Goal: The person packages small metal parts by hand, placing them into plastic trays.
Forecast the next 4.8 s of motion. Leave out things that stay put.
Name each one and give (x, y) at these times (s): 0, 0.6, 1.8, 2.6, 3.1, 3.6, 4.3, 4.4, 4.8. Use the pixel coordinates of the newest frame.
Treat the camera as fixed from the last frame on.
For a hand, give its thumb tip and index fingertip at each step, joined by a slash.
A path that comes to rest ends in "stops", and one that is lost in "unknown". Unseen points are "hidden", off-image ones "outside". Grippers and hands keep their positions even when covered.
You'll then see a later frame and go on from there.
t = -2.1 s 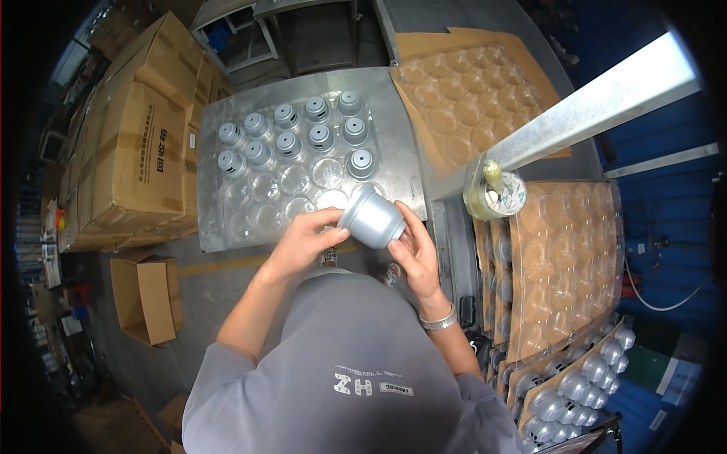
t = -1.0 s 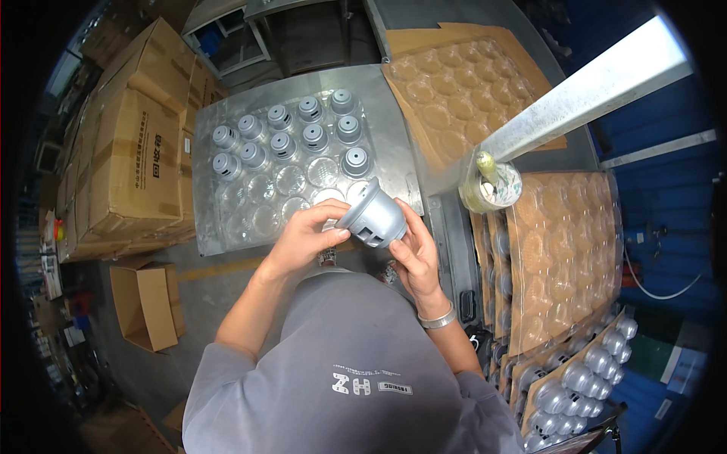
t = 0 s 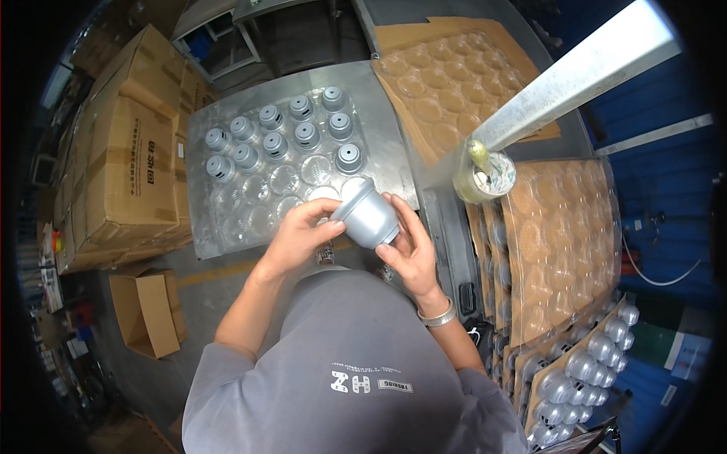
silver metal cup: (367, 215) (370, 213) (614, 194) (596, 182) (605, 177) stops
silver metal cup: (275, 144) (275, 144) (275, 144) (275, 144) (281, 141) (285, 161) (329, 207) (330, 209) (344, 209)
left hand: (342, 227)/(349, 211) (342, 229)/(348, 218) (424, 253)/(437, 246) (326, 249)/(324, 243) (281, 153)/(274, 128) (274, 165)/(277, 159) (318, 235)/(317, 218) (321, 234)/(319, 219) (332, 240)/(331, 210)
right hand: (377, 250)/(394, 196) (378, 249)/(396, 197) (616, 202)/(640, 197) (596, 178)/(607, 173) (470, 316)/(464, 299) (330, 209)/(333, 191) (366, 188)/(340, 188) (365, 200)/(348, 189) (380, 204)/(363, 190)

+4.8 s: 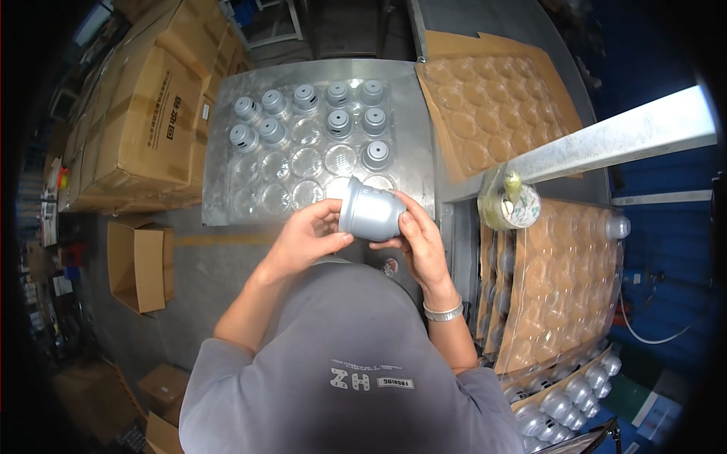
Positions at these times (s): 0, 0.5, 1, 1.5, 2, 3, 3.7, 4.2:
silver metal cup: (371, 211) (373, 223) (540, 295) (680, 379) (593, 439) hidden hidden (584, 428)
left hand: (351, 238)/(355, 207) (351, 240)/(358, 211) (356, 252)/(373, 211) (432, 232)/(439, 223) (405, 231)/(412, 225) (401, 239)/(401, 231) (339, 214)/(343, 214) (352, 218)/(354, 214)
right hand: (406, 213)/(390, 194) (402, 221)/(393, 208) (485, 324)/(570, 266) unknown

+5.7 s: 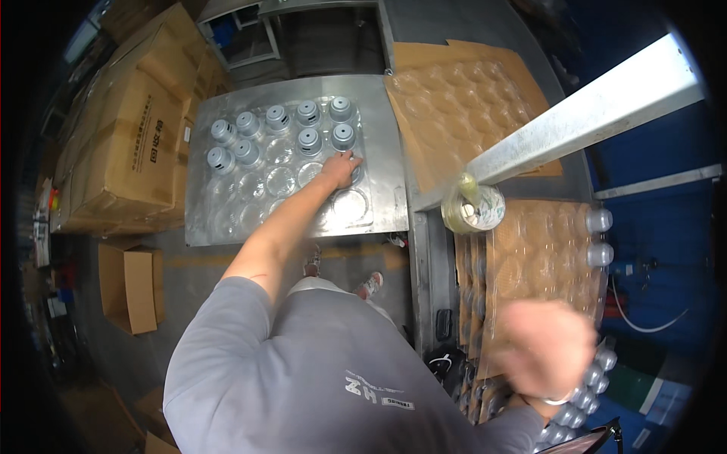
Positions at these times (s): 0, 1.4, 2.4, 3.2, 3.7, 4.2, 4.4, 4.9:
silver metal cup: (352, 169) (334, 227) (341, 225) (341, 224) (342, 226) (347, 225) (348, 228) (344, 230)
left hand: (348, 177)/(358, 157) (314, 256)/(319, 237) (318, 240)/(322, 225) (316, 241)/(323, 222) (315, 237)/(325, 225) (321, 241)/(329, 221) (323, 242)/(328, 219) (321, 228)/(330, 209)
right hand: (503, 337)/(511, 307) (365, 215)/(337, 214) (366, 231)/(364, 208) (356, 248)/(370, 212) (347, 263)/(369, 219) (362, 255)/(376, 216) (367, 250)/(370, 219) (359, 252)/(367, 225)

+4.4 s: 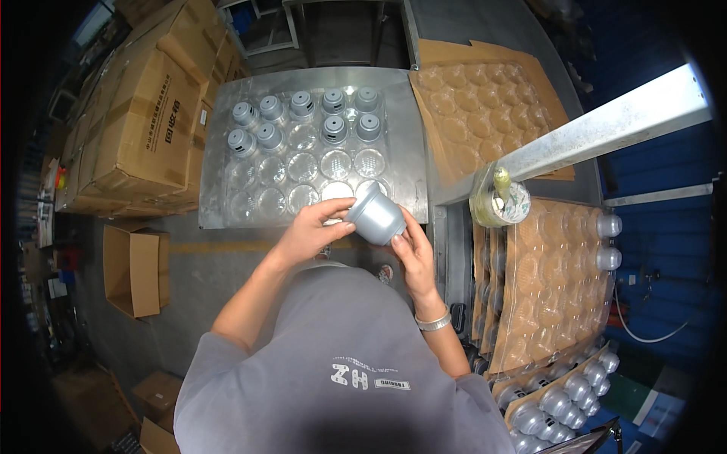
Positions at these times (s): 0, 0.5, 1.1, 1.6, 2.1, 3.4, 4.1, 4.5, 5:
silver metal cup: (376, 215) (372, 217) (377, 214) (381, 218) (379, 220) (631, 329) (645, 323) (613, 293) (606, 287)
left hand: (350, 227)/(356, 204) (351, 213)/(359, 195) (348, 208)/(360, 193) (356, 214)/(367, 195) (357, 203)/(368, 198) (430, 242)/(431, 243) (466, 282)/(492, 269) (460, 294)/(489, 282) (423, 248)/(430, 238)
right hand: (396, 237)/(397, 207) (387, 238)/(394, 213) (373, 245)/(405, 213) (401, 233)/(408, 213) (396, 236)/(409, 205) (604, 337)/(646, 320) (644, 314)/(652, 324) (609, 285)/(619, 290) (630, 268)/(629, 267)

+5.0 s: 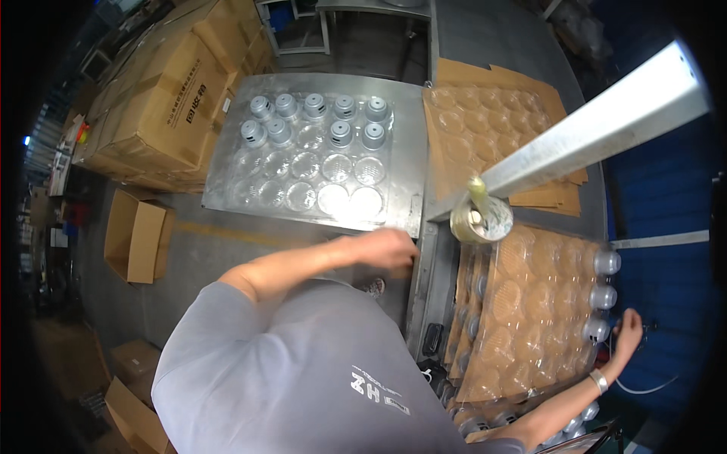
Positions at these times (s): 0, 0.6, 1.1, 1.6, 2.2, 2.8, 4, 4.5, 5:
silver metal cup: (340, 133) (345, 127) (346, 172) (328, 194) (331, 200) (342, 206) (651, 331) (583, 366) (585, 363)
left hand: (407, 259)/(416, 250) (344, 141)/(353, 122) (342, 190)/(338, 175) (318, 221)/(322, 214) (311, 230)/(317, 212) (318, 230)/(325, 214) (363, 243)/(379, 231) (353, 235)/(363, 226) (358, 168)/(361, 150)
right hand: (625, 318)/(625, 317) (305, 250)/(302, 219) (363, 184)/(382, 164) (356, 204)/(358, 179) (362, 212)/(361, 190) (370, 214)/(371, 194) (639, 338)/(655, 351) (592, 363)/(593, 376) (636, 331)/(632, 325)

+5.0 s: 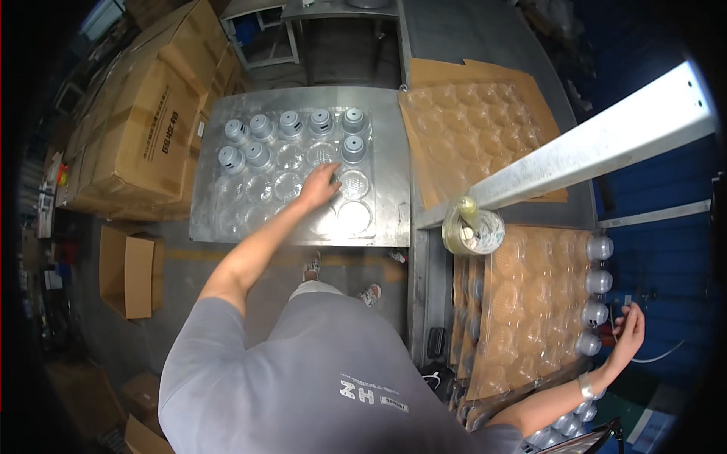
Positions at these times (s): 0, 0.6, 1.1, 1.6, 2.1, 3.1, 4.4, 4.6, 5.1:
silver metal cup: (353, 148) (353, 141) (336, 211) (320, 230) (328, 235) (337, 239) (333, 247) (330, 252) (338, 249)
left hand: (339, 185)/(339, 166) (352, 144)/(343, 130) (297, 212)/(287, 192) (299, 255)/(303, 241) (307, 253)/(311, 244) (310, 259)/(315, 251) (311, 247)/(318, 243) (309, 239)/(326, 237) (322, 273)/(329, 262)
right hand: (634, 310)/(629, 305) (345, 248)/(354, 225) (349, 207)/(348, 188) (328, 259)/(345, 209) (333, 270)/(350, 219) (362, 250)/(363, 227) (363, 252)/(353, 235) (349, 262)/(357, 235) (368, 254)/(358, 236)

